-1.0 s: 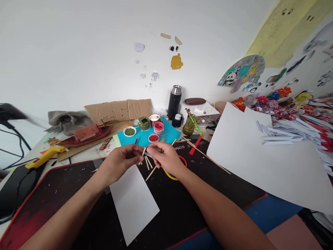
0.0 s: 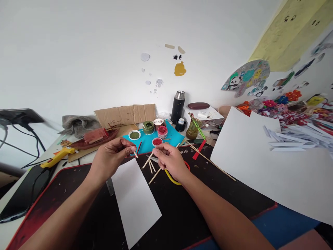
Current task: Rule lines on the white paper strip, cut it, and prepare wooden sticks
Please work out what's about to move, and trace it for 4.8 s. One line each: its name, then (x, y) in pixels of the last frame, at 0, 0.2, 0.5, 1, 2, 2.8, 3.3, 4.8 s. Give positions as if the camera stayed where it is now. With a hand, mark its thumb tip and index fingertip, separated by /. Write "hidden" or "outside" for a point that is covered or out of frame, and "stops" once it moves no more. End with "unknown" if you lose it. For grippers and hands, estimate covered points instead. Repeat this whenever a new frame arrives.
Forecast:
short wooden stick: (135, 154) (143, 154) (147, 154) (147, 157) stops
left hand: (140, 146)/(133, 150) (144, 149)/(138, 151) (146, 152)/(144, 150) (147, 156)/(147, 159) (144, 157)/(145, 160) stops

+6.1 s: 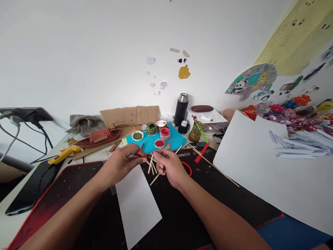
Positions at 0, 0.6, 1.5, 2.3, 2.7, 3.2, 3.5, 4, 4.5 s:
short wooden stick: (150, 165) (153, 161) (155, 156) (154, 156) stops
left hand: (147, 156)/(143, 160) (142, 159)/(143, 160) (156, 162)/(154, 168) (154, 161)/(149, 168) (148, 149)/(143, 162) (153, 159)/(147, 169) (152, 157)/(147, 169) (153, 159)/(143, 166) (151, 157)/(148, 161)
right hand: (153, 151)/(152, 156) (155, 150)/(155, 155) (157, 147)/(156, 150) (157, 147)/(155, 152) (159, 146)/(159, 151) (156, 148)/(159, 155) (156, 148)/(158, 155) (157, 147)/(154, 152) (156, 148)/(154, 152)

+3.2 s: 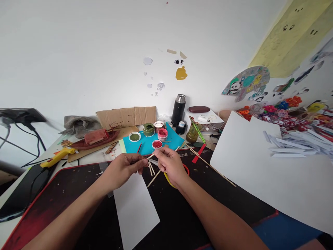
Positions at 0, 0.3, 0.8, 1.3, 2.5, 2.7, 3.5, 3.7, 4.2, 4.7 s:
short wooden stick: (150, 157) (150, 157) (149, 156) (150, 157) (143, 150) stops
left hand: (150, 160)/(144, 170) (149, 159)/(145, 170) (151, 160)/(140, 167) (148, 158)/(146, 162) (147, 155)/(141, 161) stops
right hand: (154, 149)/(157, 156) (154, 149)/(156, 156) (154, 148)/(152, 153) (153, 149)/(152, 153) (165, 146)/(161, 152) (182, 148)/(177, 154) (209, 135)/(198, 144) stops

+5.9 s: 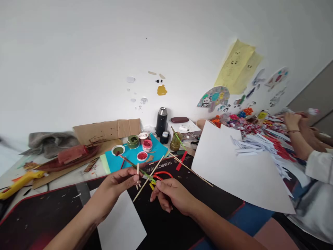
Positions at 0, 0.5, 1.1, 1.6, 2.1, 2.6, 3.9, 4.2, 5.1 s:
short wooden stick: (138, 174) (144, 175) (133, 165) (133, 167) (141, 170) (141, 169) (129, 162) stops
green-handled paintbrush: (142, 171) (142, 173) (139, 169) (142, 170) (149, 162) (152, 152) (149, 122) stops
left hand: (140, 175)/(140, 177) (145, 179)/(148, 182) (135, 168)/(136, 171) (137, 170)/(139, 172) (144, 174)/(144, 180) (144, 173)/(144, 178) (131, 162)/(133, 170) stops
right hand: (156, 179)/(153, 201) (157, 178)/(151, 192) (156, 166)/(154, 175) (145, 166)/(141, 170) (158, 153)/(153, 161) (159, 142)/(156, 153) (152, 118)/(151, 127) (149, 118)/(149, 127) (147, 117)/(148, 127)

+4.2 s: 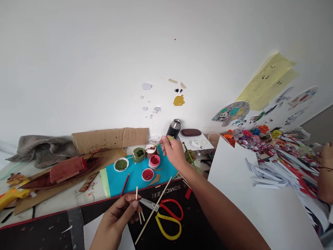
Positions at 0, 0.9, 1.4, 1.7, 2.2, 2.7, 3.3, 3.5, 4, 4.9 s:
green-handled paintbrush: (162, 141) (161, 140) (163, 142) (162, 143) (163, 143) (164, 145) (166, 146) (165, 147) (166, 148) (170, 148)
right hand: (162, 135)/(160, 145) (160, 133)/(159, 143) (164, 136)/(162, 145) (162, 139)/(160, 147) (164, 140)/(162, 147) (165, 141)/(162, 148) (166, 141)/(162, 148) (165, 143)/(161, 149) (167, 144)/(163, 151) (173, 144)/(168, 151)

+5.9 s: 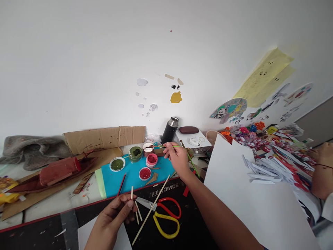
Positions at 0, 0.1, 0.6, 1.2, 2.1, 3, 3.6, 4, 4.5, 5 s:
short wooden stick: (132, 194) (132, 194) (132, 194) (132, 193) (131, 193) (125, 188) (127, 191) (128, 191) stops
green-handled paintbrush: (166, 147) (165, 147) (164, 147) (162, 145) (162, 147) (163, 183) (163, 189) (164, 187) (164, 184) (165, 182)
left hand: (135, 201)/(135, 202) (135, 201)/(136, 202) (135, 201)/(135, 203) (135, 200)/(135, 201) (134, 199)/(136, 200) (130, 198)/(126, 193) (131, 201)/(123, 200) (132, 202)/(123, 201) (133, 204)/(124, 203) (133, 203)/(122, 206)
right hand: (168, 142)/(163, 151) (166, 143)/(163, 152) (166, 142)/(162, 150) (163, 141)/(159, 148) (163, 143)/(159, 150) (173, 174)/(164, 182) (172, 179)/(161, 189) (173, 179)/(162, 187) (174, 177)/(163, 185) (174, 175)/(163, 184)

